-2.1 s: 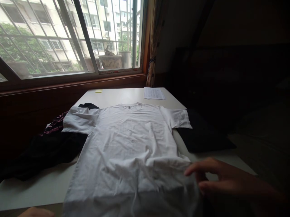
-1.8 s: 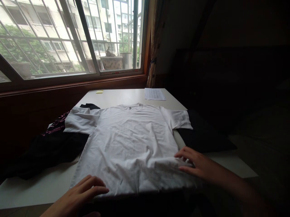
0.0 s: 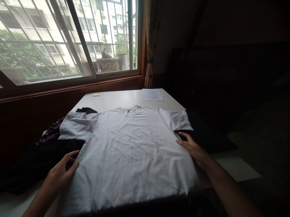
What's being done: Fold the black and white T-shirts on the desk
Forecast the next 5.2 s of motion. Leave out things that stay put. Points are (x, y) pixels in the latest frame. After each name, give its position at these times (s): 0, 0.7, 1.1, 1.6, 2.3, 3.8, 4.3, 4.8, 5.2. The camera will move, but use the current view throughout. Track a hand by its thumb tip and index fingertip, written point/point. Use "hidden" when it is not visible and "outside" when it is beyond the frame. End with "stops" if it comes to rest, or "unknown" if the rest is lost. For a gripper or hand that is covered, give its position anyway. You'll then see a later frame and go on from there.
left hand: (79, 161)/(78, 153) (78, 163)/(78, 155) (101, 145)/(103, 136) (108, 124)/(105, 120) (119, 118)/(117, 114) unknown
right hand: (177, 139)/(178, 134) (183, 145)/(180, 141) (165, 132)/(162, 127) (153, 121)/(155, 115) (141, 115)/(144, 110) (152, 109)/(154, 106) (181, 110)/(190, 110) unknown

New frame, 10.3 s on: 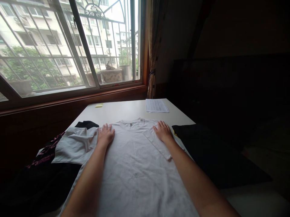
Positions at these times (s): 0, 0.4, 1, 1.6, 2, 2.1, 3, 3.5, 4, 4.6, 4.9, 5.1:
left hand: (114, 130)/(111, 125) (110, 140)/(109, 133) (110, 169)/(112, 155) (69, 136)/(63, 134) (64, 130)/(62, 132) (64, 130)/(62, 131) (110, 159)/(111, 147) (86, 169)/(90, 163) (85, 173)/(88, 170) (111, 135)/(107, 130) (112, 132)/(109, 127) unknown
right hand: (154, 126)/(158, 122) (154, 127)/(158, 122) (154, 127)/(158, 122) (155, 127)/(158, 123) (155, 127)/(158, 123) (155, 127)/(158, 123) (156, 127)/(158, 123) (156, 127)/(158, 123) (157, 128)/(159, 124) (158, 129)/(159, 124) (158, 129)/(159, 124) (154, 130)/(155, 130)

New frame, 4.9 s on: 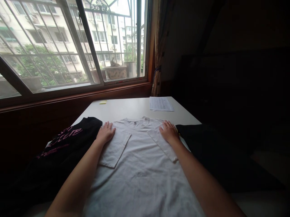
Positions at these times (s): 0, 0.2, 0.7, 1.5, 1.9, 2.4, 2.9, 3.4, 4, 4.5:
right hand: (161, 127)/(163, 123) (157, 129)/(158, 128) (153, 136)/(153, 134) (152, 138)/(151, 137) (158, 128)/(158, 125) (159, 127)/(161, 122) (158, 126)/(162, 122) (158, 125)/(162, 120) (149, 123)/(152, 118) (143, 123)/(144, 118)

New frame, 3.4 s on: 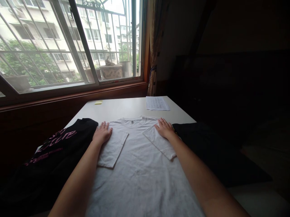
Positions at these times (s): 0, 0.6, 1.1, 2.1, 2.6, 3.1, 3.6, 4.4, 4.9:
white T-shirt: (135, 163) (134, 162) (134, 162) (135, 160) (134, 155) (134, 153) (134, 153) (134, 155) (137, 158)
left hand: (111, 128)/(108, 123) (112, 127)/(108, 122) (112, 127)/(109, 122) (117, 125)/(115, 121) (117, 122)/(116, 118) (117, 121)/(116, 116) (117, 120)/(116, 116) (129, 127)/(132, 123) (165, 148)/(165, 144)
right hand: (155, 124)/(159, 120) (146, 123)/(149, 118) (140, 123)/(141, 117) (143, 120)/(144, 117) (142, 117)/(144, 114) (142, 116)/(143, 113) (142, 120)/(145, 115) (175, 159)/(168, 148) (179, 139)/(175, 137)

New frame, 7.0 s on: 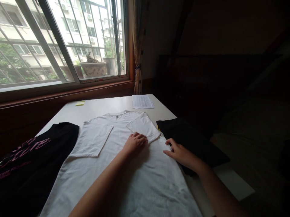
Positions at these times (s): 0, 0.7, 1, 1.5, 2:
left hand: (146, 143)/(148, 143) (145, 143)/(148, 143) (146, 142)/(148, 142) (145, 143)/(148, 142) (144, 151)/(150, 151)
right hand: (165, 150)/(166, 145) (178, 171)/(172, 159) (198, 195)/(189, 183) outside (164, 175)/(162, 180)

